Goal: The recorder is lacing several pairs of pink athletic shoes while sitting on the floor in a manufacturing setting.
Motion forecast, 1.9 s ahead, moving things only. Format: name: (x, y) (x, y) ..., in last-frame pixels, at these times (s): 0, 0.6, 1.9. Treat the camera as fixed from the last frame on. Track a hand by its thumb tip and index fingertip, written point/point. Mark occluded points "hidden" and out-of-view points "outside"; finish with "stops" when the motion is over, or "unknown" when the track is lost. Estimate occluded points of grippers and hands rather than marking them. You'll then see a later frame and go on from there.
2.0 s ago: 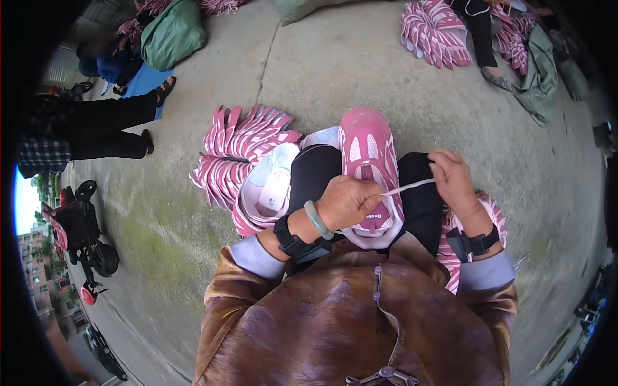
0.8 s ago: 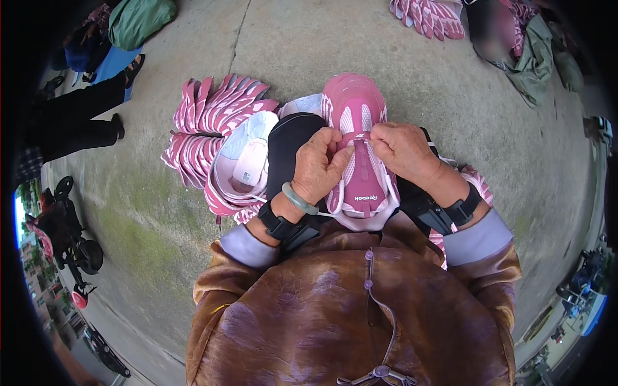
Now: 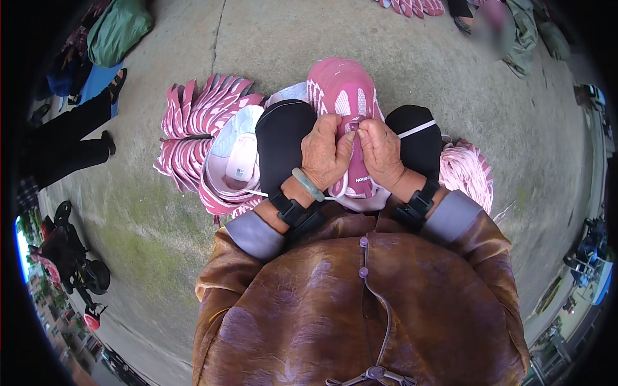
pale pink shoelace: (355, 130) (354, 126) (337, 136)
left hand: (350, 134)/(341, 120) (343, 131)/(342, 117) (281, 134)/(285, 112)

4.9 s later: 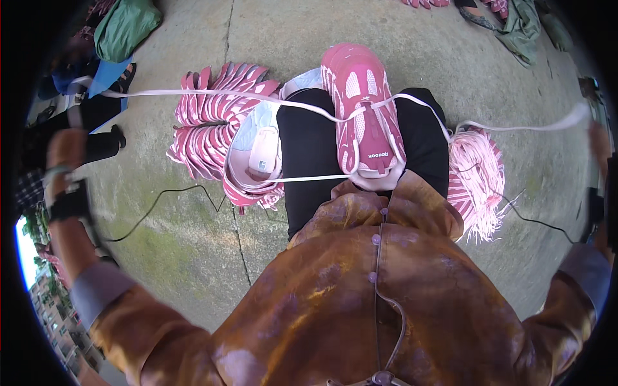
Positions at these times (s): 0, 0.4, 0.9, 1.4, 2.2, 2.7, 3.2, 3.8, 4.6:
left hand: (82, 136)/(79, 145) (328, 102)/(329, 98) (331, 98)/(336, 92) (321, 85)/(317, 86) (334, 103)/(338, 109) (338, 103)/(338, 107) (337, 103)/(336, 107) (342, 106)/(337, 104) (348, 106)/(333, 102)
right hand: (586, 128)/(589, 128) (394, 103)/(387, 94) (388, 91)/(393, 98) (389, 85)/(380, 80) (430, 96)/(427, 95) (432, 91)/(428, 87) (398, 97)/(393, 97) (384, 103)/(384, 98) (380, 106)/(389, 98)

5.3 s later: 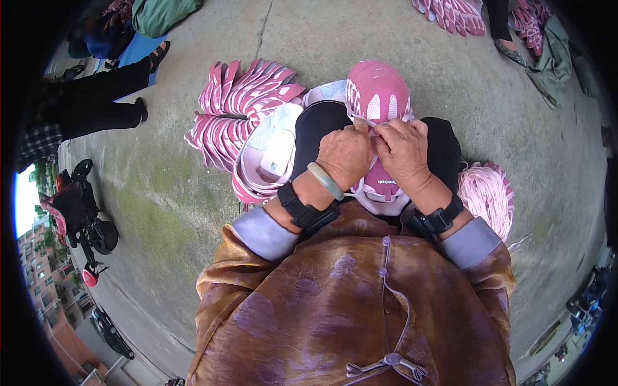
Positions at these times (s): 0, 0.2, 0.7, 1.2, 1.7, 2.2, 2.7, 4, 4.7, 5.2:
pale pink shoelace: (376, 124) (375, 121) (374, 126) (377, 123) (382, 125) (391, 132) (389, 134) (383, 138) (391, 137) (394, 127)
left hand: (366, 144)/(360, 128) (364, 141)/(358, 129) (367, 139)/(363, 126) (367, 132)/(373, 123) (372, 138)/(369, 126) (377, 126)/(377, 110) (373, 124)/(375, 112) (364, 125)/(369, 111) (394, 126)/(370, 81) (389, 133)/(368, 82)
right hand: (381, 139)/(378, 131) (380, 138)/(378, 130) (379, 135)/(383, 128) (383, 125)/(387, 120) (388, 154)/(392, 157) (465, 219)/(470, 215) (410, 154)/(413, 146) (482, 247)/(481, 251) (396, 154)/(401, 114) (404, 137)/(405, 117)

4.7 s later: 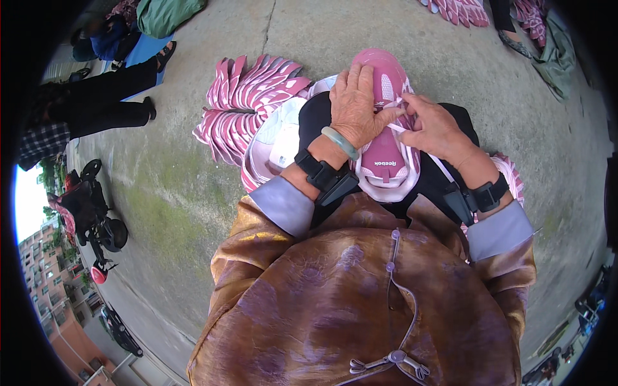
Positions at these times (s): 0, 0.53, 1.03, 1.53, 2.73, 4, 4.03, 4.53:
pink Reebok shoe upper: (384, 125) (386, 126) (381, 131) (379, 128) (399, 125) (397, 131) (400, 131) (392, 124)
pale pink shoelace: (395, 122) (397, 111) (403, 113) (406, 113) (402, 115) (391, 111) (390, 112) (384, 113)
left hand: (398, 110)/(371, 66) (393, 118)/(369, 68) (396, 119)/(379, 74) (394, 112)/(388, 101) (395, 120)/(384, 117) (331, 137)/(328, 140) (300, 139)/(296, 143) (155, 224)/(158, 227)
right hand: (401, 138)/(404, 98) (408, 121)/(408, 101) (420, 122)/(415, 104) (418, 116)/(413, 105) (419, 123)/(415, 114) (405, 130)/(416, 108) (405, 131)/(418, 109) (423, 110)/(426, 102)

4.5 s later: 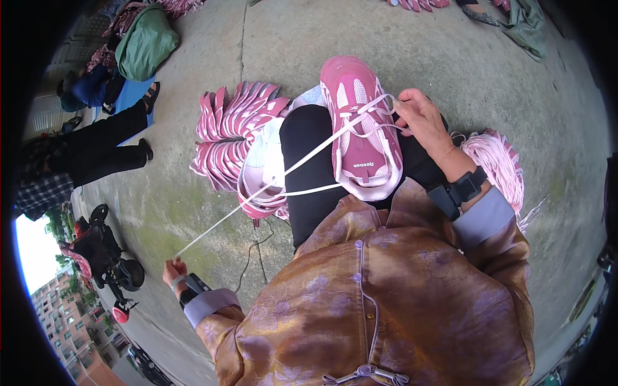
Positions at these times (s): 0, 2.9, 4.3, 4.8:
left hand: (169, 256)/(172, 258) (284, 92)/(292, 93) (367, 131)/(359, 122) (424, 143)/(422, 112)
right hand: (393, 106)/(397, 98) (567, 95)/(561, 77) (375, 121)/(368, 128) (449, 100)/(441, 101)

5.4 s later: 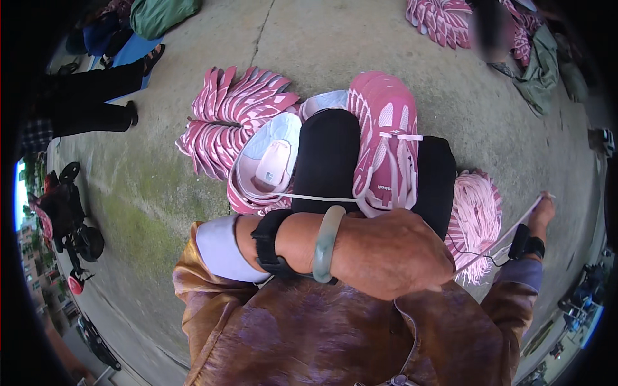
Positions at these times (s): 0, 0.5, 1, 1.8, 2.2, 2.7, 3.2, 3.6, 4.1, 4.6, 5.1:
pink Reebok shoe upper: (386, 143) (383, 148) (375, 149) (384, 146) (385, 149) (387, 152) (384, 154) (386, 152) (392, 152) (384, 150) (372, 148)
pale pink shoelace: (459, 270) (410, 184) (402, 187) (403, 179) (406, 182) (408, 191) (417, 191) (428, 218) (421, 209) (381, 174) (367, 159)
left hand: (428, 286)/(431, 276) (463, 286)/(461, 279) (461, 287)/(454, 278) (438, 292)/(432, 285) (447, 291)/(453, 279) (442, 293)/(443, 286) (445, 293)/(452, 285) (439, 360)/(457, 350) (433, 341)/(442, 328) (367, 209)/(353, 194) (358, 188)/(342, 188)
right hand: (545, 191)/(541, 191) (393, 114)/(405, 95) (396, 137)/(392, 130) (395, 107)/(397, 105) (388, 133)/(392, 130) (376, 127)/(374, 124) (369, 130)/(370, 123) (384, 120)/(377, 115) (424, 162)/(427, 152) (415, 175)/(417, 166) (414, 107)/(401, 111)

